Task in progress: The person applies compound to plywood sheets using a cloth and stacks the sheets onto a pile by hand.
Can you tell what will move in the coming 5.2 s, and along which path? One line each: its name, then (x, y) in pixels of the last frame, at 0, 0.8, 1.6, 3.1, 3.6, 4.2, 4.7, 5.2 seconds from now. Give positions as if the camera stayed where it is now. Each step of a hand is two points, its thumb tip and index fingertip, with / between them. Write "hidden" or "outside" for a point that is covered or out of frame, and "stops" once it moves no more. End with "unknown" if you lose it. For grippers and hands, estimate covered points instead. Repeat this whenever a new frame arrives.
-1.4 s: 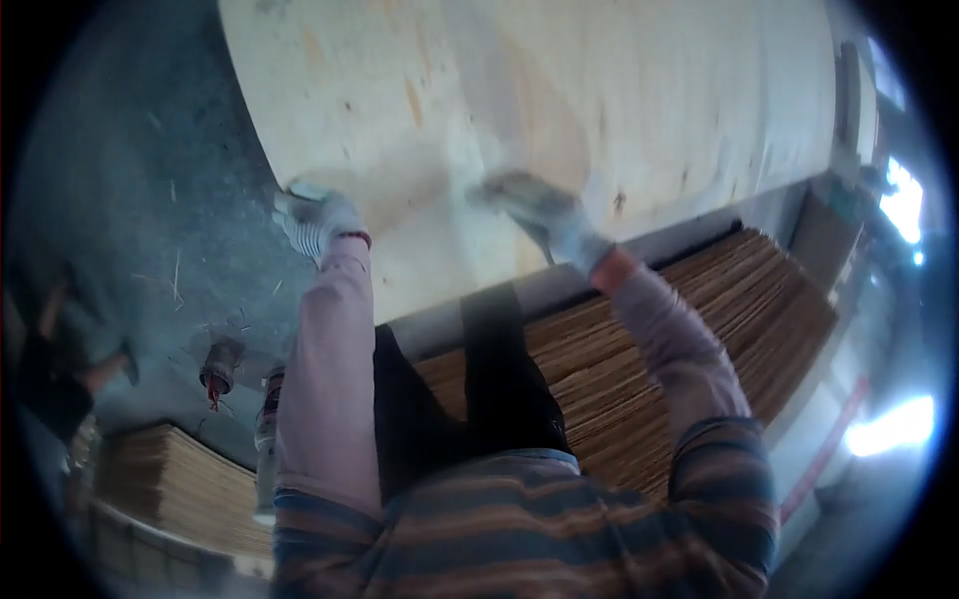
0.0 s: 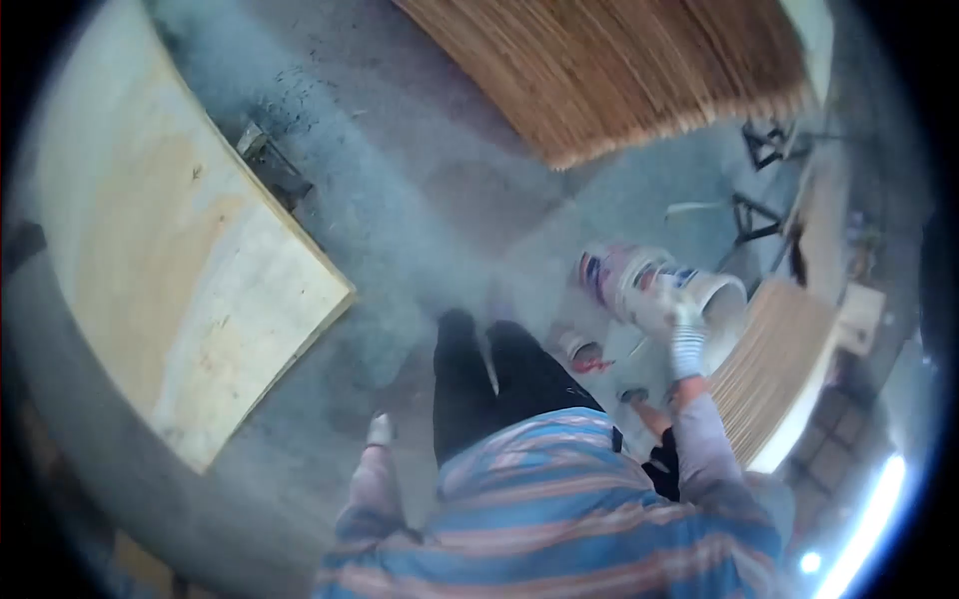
large pale plywood sheet: (162, 247) (162, 247) (121, 134) (140, 37) hidden hidden outside outside
left hand: (384, 411)/(391, 419) (307, 317)/(316, 309) (370, 172)/(368, 174) (258, 367)/(253, 333) unknown
right hand: (677, 310)/(677, 298) (606, 298)/(605, 292) (373, 154)/(393, 136) outside (507, 99)/(495, 136) (655, 38)/(650, 60) (718, 132)/(688, 132) (708, 278)/(689, 272)

